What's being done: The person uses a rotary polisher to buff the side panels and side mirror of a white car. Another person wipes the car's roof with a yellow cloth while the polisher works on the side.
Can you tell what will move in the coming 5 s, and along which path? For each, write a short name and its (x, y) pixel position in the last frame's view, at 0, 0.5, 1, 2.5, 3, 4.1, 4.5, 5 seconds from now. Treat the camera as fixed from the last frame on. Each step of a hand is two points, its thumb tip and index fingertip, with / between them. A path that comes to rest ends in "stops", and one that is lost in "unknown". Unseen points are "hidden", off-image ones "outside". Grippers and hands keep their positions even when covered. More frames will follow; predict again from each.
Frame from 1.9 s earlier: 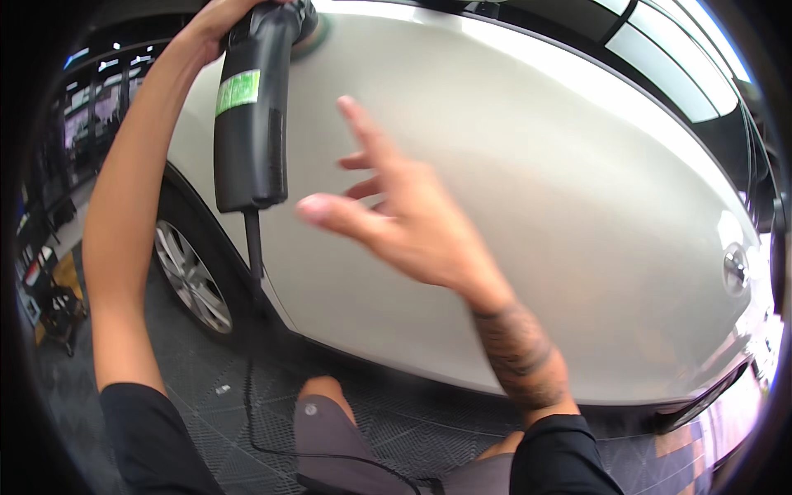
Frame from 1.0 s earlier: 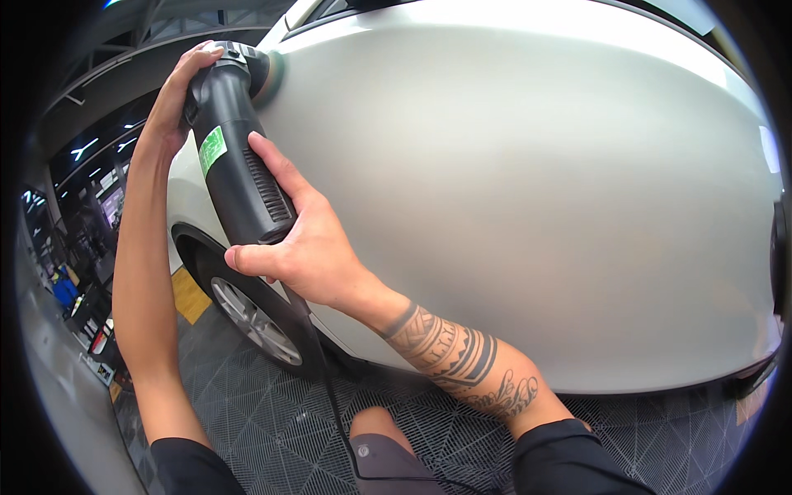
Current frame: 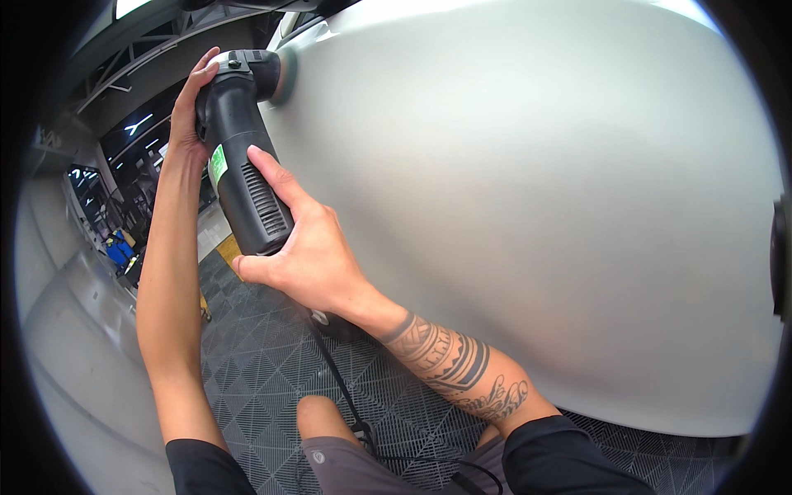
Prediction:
black rotary polisher with green pad: (241, 145) (239, 142) (237, 147) outside (310, 5) hidden (352, 153) (629, 330)
right hand: (244, 264)/(260, 152) (241, 266)/(258, 150) (246, 307)/(263, 154) unknown

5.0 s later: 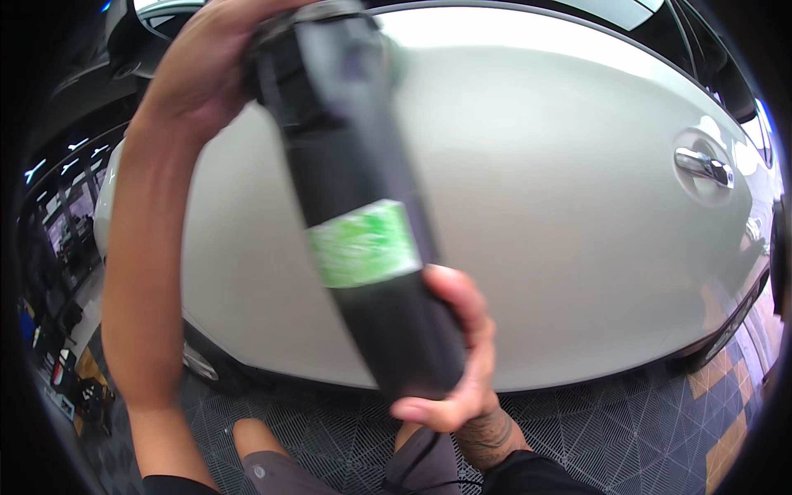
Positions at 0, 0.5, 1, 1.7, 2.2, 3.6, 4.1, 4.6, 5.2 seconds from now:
black rotary polisher with green pad: (353, 186) (574, 235) (349, 232) (223, 243) (412, 256) (185, 243) (107, 273) (158, 296) (485, 306)
left hand: outside (605, 92)/(602, 78) (279, 46)/(322, 30) (145, 157)/(158, 129) (293, 70)/(331, 43) (133, 199)/(135, 129) unknown
right hand: (394, 414)/(416, 270) (534, 424)/(501, 401) (400, 431)/(456, 302) (313, 397)/(276, 281) (452, 448)/(461, 347) (231, 389)/(281, 305) (142, 353)/(127, 285) (227, 408)/(203, 326) (456, 459)/(483, 354)

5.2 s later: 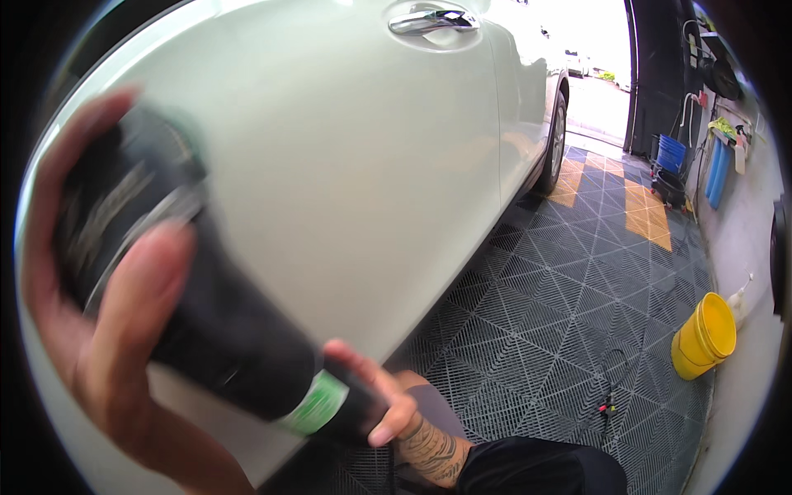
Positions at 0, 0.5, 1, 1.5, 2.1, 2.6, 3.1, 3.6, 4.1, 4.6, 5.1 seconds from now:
black rotary polisher with green pad: (210, 303) (343, 349) (110, 439) hidden outside (182, 393) (337, 198) (273, 277) (153, 437) outside outside
left hand: (166, 246)/(116, 106) (304, 177)/(243, 98) unknown
right hand: (386, 439)/(310, 338) (441, 416)/(340, 378) outside/(226, 442) outside outside/(216, 491) (378, 470)/(312, 408) (429, 426)/(382, 367) (406, 445)/(356, 389) outside/(261, 451) outside outside

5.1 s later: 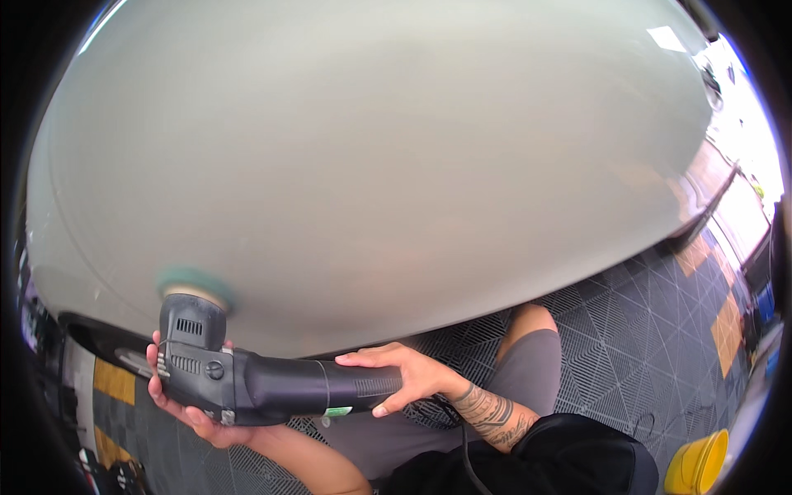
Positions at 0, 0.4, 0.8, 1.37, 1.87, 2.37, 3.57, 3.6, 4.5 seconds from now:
black rotary polisher with green pad: (260, 384) (418, 319) (624, 216) (605, 246) (351, 321) (219, 388) (623, 264) (628, 260) (472, 341)
left hand: (187, 413)/(152, 371) (516, 365)/(452, 308) (675, 260)/(694, 238) (645, 294)/(664, 274) (349, 407)/(313, 385) (163, 409)/(142, 377) (659, 304)/(648, 236) (663, 301)/(651, 236) (477, 403)/(400, 330)
right hand: (381, 415)/(336, 358) (499, 381)/(459, 318) (580, 345)/(547, 298) (567, 350)/(539, 307) (452, 390)/(418, 340) (317, 409)/(292, 361) (622, 316)/(595, 286) (624, 316)/(597, 286) (557, 356)/(524, 320)

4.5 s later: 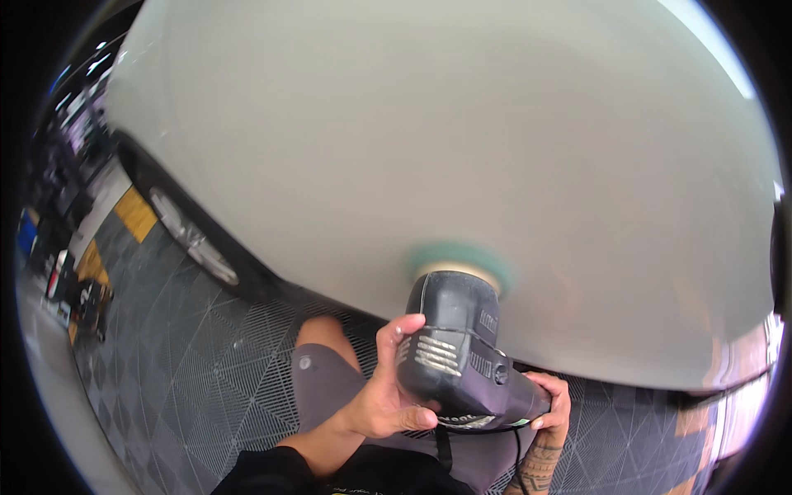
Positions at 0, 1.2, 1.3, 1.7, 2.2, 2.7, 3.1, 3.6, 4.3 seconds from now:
black rotary polisher with green pad: (468, 365) (453, 377) (500, 389) (619, 408) (601, 417) (591, 411) (398, 375) (385, 374) (648, 426)
left hand: (435, 423)/(412, 313) (411, 411)/(383, 304) (477, 427)/(438, 320) (623, 442)/(637, 375) (597, 443)/(595, 377) (572, 452)/(562, 357) (294, 392)/(306, 279) (284, 363)/(291, 291) (647, 453)/(650, 386)
right hand: (529, 429)/(523, 377) (524, 420)/(526, 372) (556, 427)/(558, 380) (641, 437)/(638, 401) (632, 441)/(629, 407) (633, 447)/(632, 399) (517, 439)/(521, 367) (478, 427)/(483, 363) (674, 447)/(671, 412)

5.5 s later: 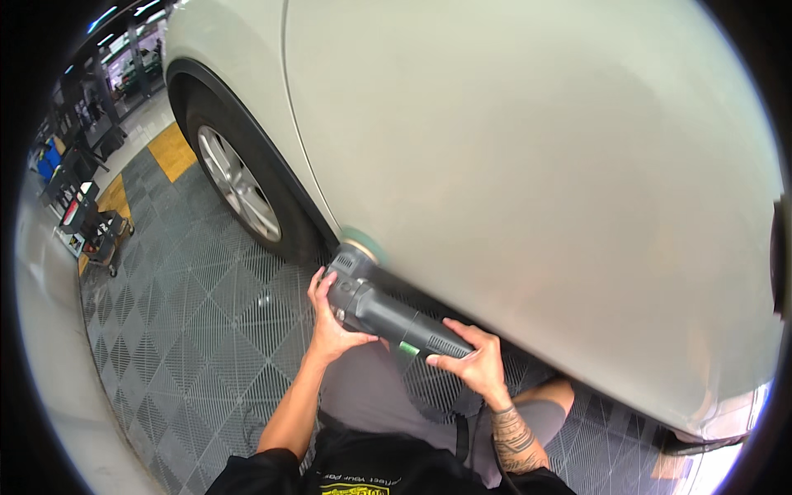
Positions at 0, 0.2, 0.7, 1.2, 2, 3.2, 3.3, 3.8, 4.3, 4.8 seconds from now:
black rotary polisher with green pad: (377, 312) (353, 290) (346, 123) outside hidden hidden hidden hidden hidden hidden
left hand: (379, 345)/(329, 273) (358, 314)/(296, 238) (301, 26)/(233, 7) outside unknown
right hand: (433, 361)/(450, 322) (417, 346)/(435, 303) (445, 293)/(450, 215) (656, 227)/(551, 105) unknown

